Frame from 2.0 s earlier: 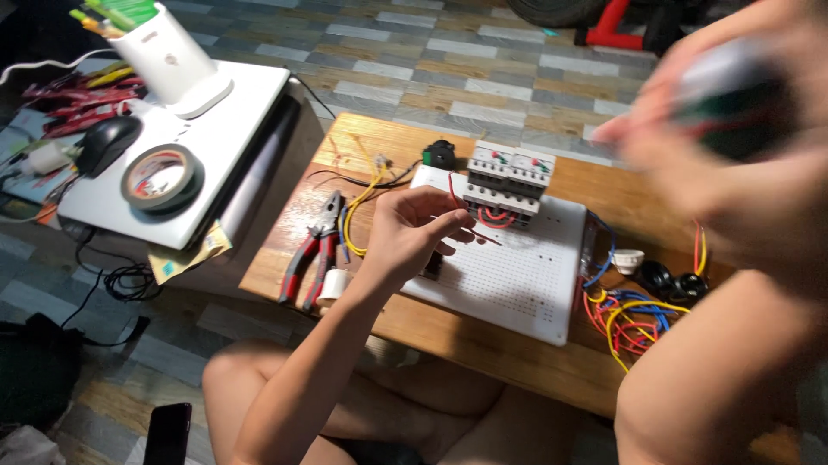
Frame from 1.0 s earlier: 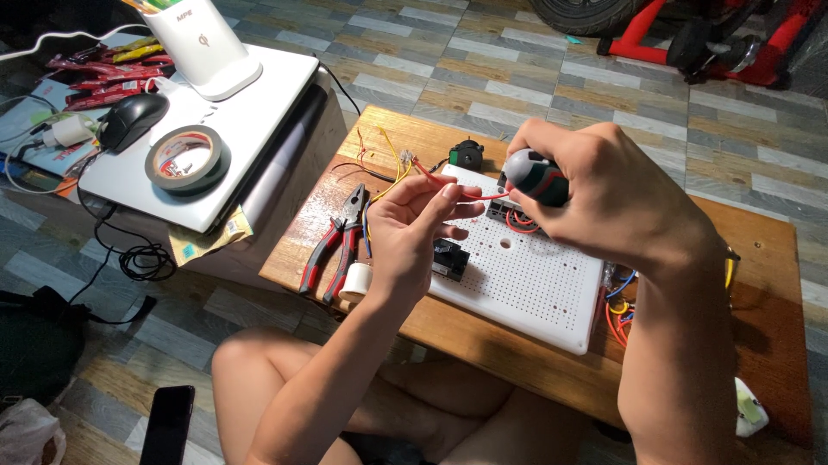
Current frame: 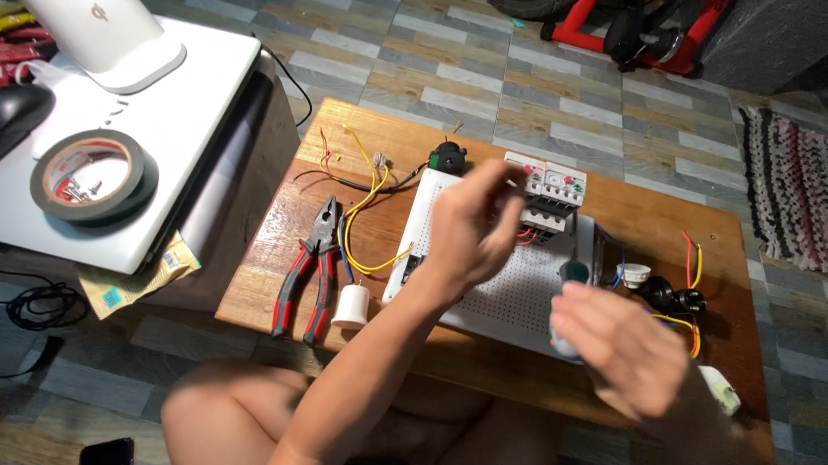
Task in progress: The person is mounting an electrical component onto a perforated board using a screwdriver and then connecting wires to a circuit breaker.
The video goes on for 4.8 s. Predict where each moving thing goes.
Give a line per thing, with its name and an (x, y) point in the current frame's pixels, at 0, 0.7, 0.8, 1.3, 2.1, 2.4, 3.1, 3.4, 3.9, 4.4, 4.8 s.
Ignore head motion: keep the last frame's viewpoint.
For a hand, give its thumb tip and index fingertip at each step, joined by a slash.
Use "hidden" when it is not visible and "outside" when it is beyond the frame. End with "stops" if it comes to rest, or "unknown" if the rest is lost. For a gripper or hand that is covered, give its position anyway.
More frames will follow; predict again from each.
green and red screwdriver: (572, 282) (554, 303) stops
left hand: (519, 196)/(527, 183) (540, 238)/(552, 236) (541, 234)/(552, 230) (550, 228)/(560, 223) (548, 227)/(559, 229) (553, 231)/(561, 232) (550, 233)/(559, 236) (557, 237)/(560, 240) (552, 230)/(560, 231) stops
right hand: (570, 346)/(556, 313) (590, 316)/(563, 290) (599, 237)/(587, 229) (568, 209)/(567, 210) (581, 221)/(576, 216) (574, 220)/(568, 225) (575, 226)/(562, 229) (580, 218)/(568, 225) (579, 228)/(579, 216) (577, 220)/(586, 196) (577, 223)/(586, 194)

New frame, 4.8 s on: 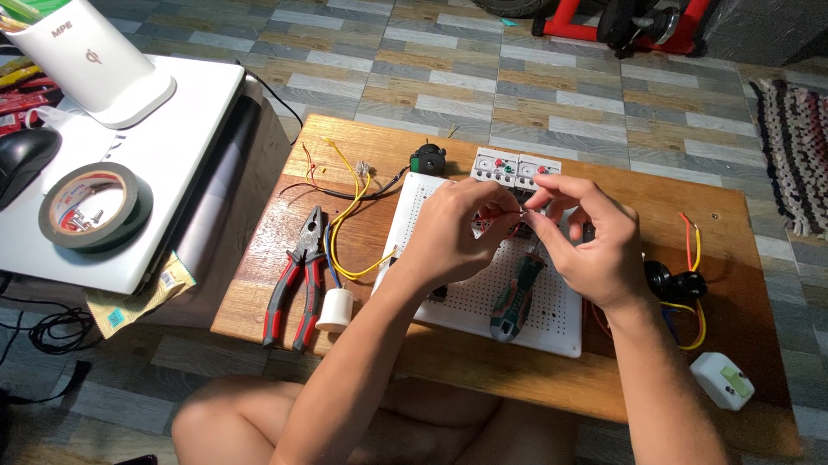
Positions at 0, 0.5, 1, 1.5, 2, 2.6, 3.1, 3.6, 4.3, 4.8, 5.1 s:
short red wire: (505, 213) (505, 217) (512, 217) (506, 222) (514, 216) (504, 221) (509, 217) (504, 219) (515, 224) (535, 215) (503, 180)
left hand: (506, 220)/(515, 215) (511, 223)/(514, 220) (507, 218)/(518, 220) (515, 225)/(515, 224) (509, 219)/(516, 225) (518, 227)/(514, 225) (507, 217)/(512, 219) (510, 223)/(514, 219) (523, 228)/(516, 228) (512, 239)/(511, 246) (510, 207)/(511, 207)
right hand: (531, 209)/(534, 179) (524, 214)/(527, 184) (529, 210)/(523, 181) (522, 219)/(530, 183) (530, 210)/(524, 176) (522, 221)/(523, 182) (527, 214)/(526, 182) (528, 215)/(518, 176) (524, 229)/(518, 191) (568, 206)/(580, 164) (577, 198)/(591, 178)

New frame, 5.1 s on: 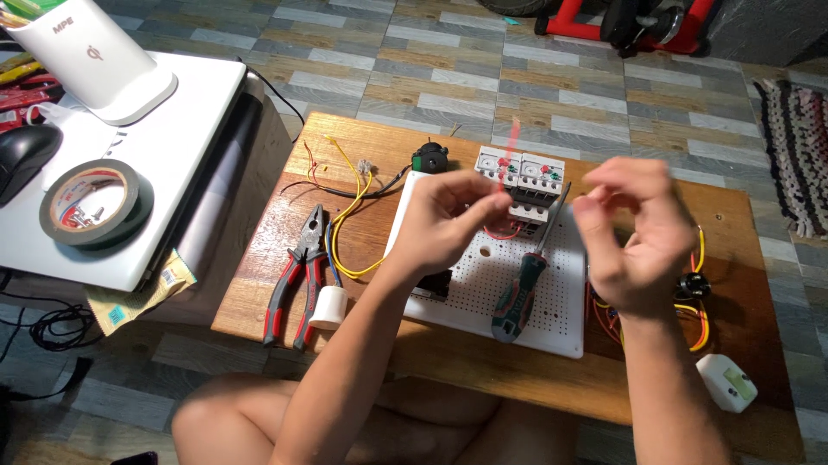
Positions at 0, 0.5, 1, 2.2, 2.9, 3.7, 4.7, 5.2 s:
short red wire: (503, 178) (491, 174) (478, 189) (480, 190) (482, 189) (487, 195) (479, 186) (489, 195)
left hand: (510, 205)/(511, 205) (509, 195)/(508, 188) (514, 209)/(507, 212) (512, 207)/(511, 213) (513, 203)/(516, 207) (517, 216)/(521, 215) (513, 206)/(510, 210) (517, 213)/(520, 217)
right hand: (578, 196)/(591, 176) (528, 207)/(522, 201) (531, 204)/(520, 207) (533, 201)/(521, 204) (540, 204)/(541, 188) (529, 214)/(529, 222) (536, 200)/(521, 207) (525, 225)/(524, 222)

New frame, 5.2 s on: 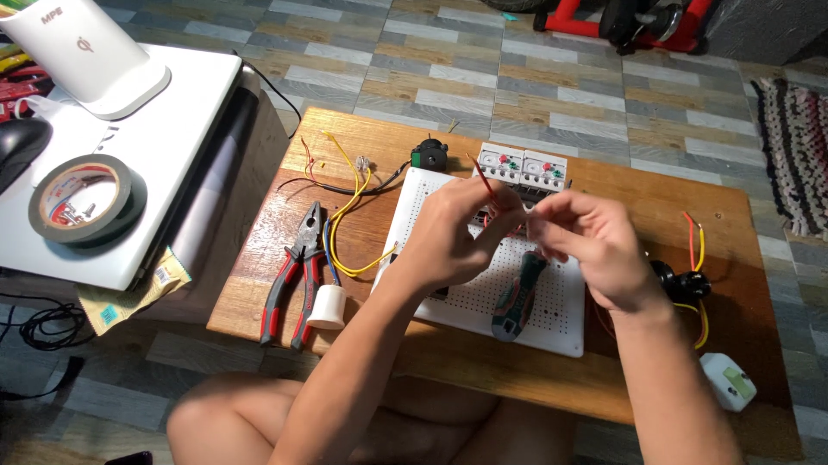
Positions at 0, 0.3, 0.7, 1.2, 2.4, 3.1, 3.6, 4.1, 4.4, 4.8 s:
short red wire: (492, 192) (483, 184) (482, 184) (483, 184) (483, 185) (476, 180) (475, 191) stops
left hand: (520, 211)/(523, 215) (517, 205)/(516, 209) (516, 205)/(514, 209) (517, 207)/(519, 208) (518, 205)/(521, 206) (514, 201)/(511, 204) (520, 207)/(520, 207) (519, 216)/(514, 217) stops
right hand: (528, 223)/(527, 220) (532, 204)/(522, 201) (535, 201)/(522, 208) (522, 220)/(525, 208) (525, 213)/(525, 200) (527, 197)/(525, 197) (531, 201)/(530, 198) (534, 207)/(529, 211) (536, 200)/(535, 197) (532, 203)/(526, 204)

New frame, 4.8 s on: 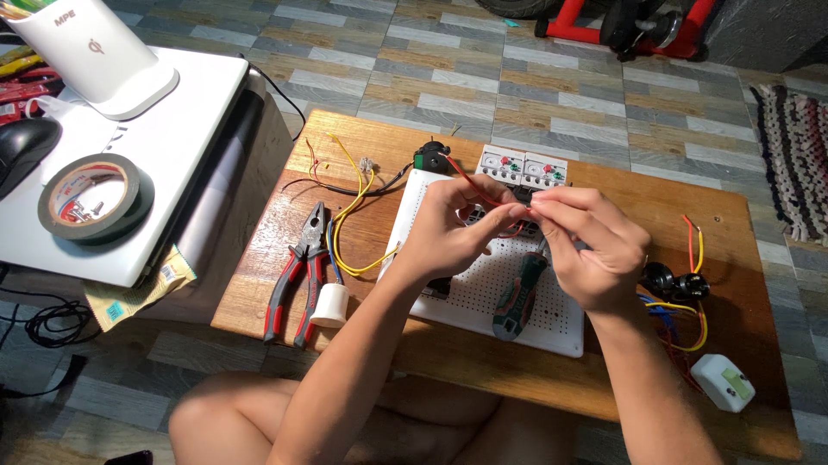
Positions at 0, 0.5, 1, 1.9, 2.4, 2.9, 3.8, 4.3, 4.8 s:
green and red screwdriver: (524, 289) (524, 289) (524, 289) (524, 289) (524, 289) (524, 289) (527, 303) (750, 186) (600, 70)
short red wire: (479, 190) (486, 196) (485, 190) (489, 197) (495, 196) (507, 212) (469, 267) (469, 264) (473, 261)
left hand: (522, 213)/(515, 216) (522, 219)/(523, 218) (522, 214)/(517, 215) (523, 224)/(525, 221) (502, 189)/(503, 181) (510, 215)/(517, 212) (465, 252)/(459, 236) (469, 247)/(452, 230) (460, 235)/(448, 161)
right hand: (533, 203)/(528, 204) (535, 215)/(526, 221) (539, 208)/(534, 208) (529, 233)/(535, 233) (536, 221)/(540, 218) (535, 232)/(535, 227) (546, 326)/(511, 306) (784, 206)/(780, 203) (596, 82)/outside

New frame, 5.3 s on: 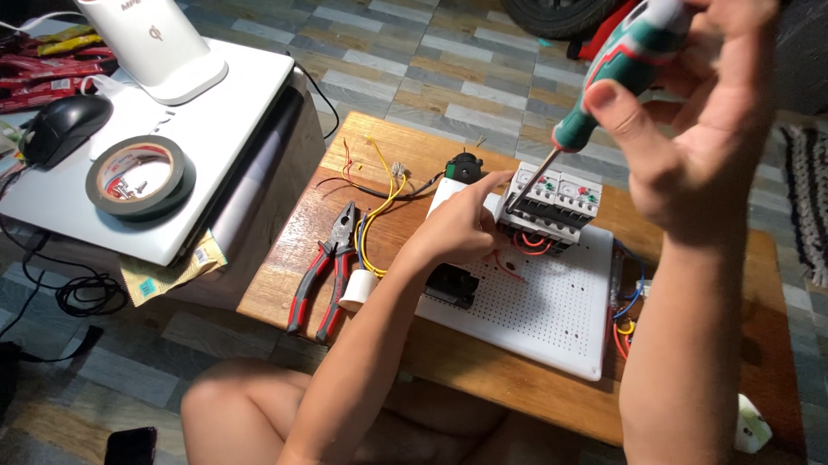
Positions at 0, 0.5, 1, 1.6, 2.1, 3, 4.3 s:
green and red screwdriver: (612, 80) (610, 98) (595, 98) (618, 108) (610, 104) (614, 107) (601, 108)
left hand: (478, 242)/(513, 177) (496, 242)/(514, 178) stops
right hand: (596, 91)/(671, 2) (626, 79)/(674, 31) (592, 88)/(639, 33) (631, 92)/(681, 36) (620, 84)/(662, 36) (636, 98)/(667, 36) (616, 127)/(654, 51)

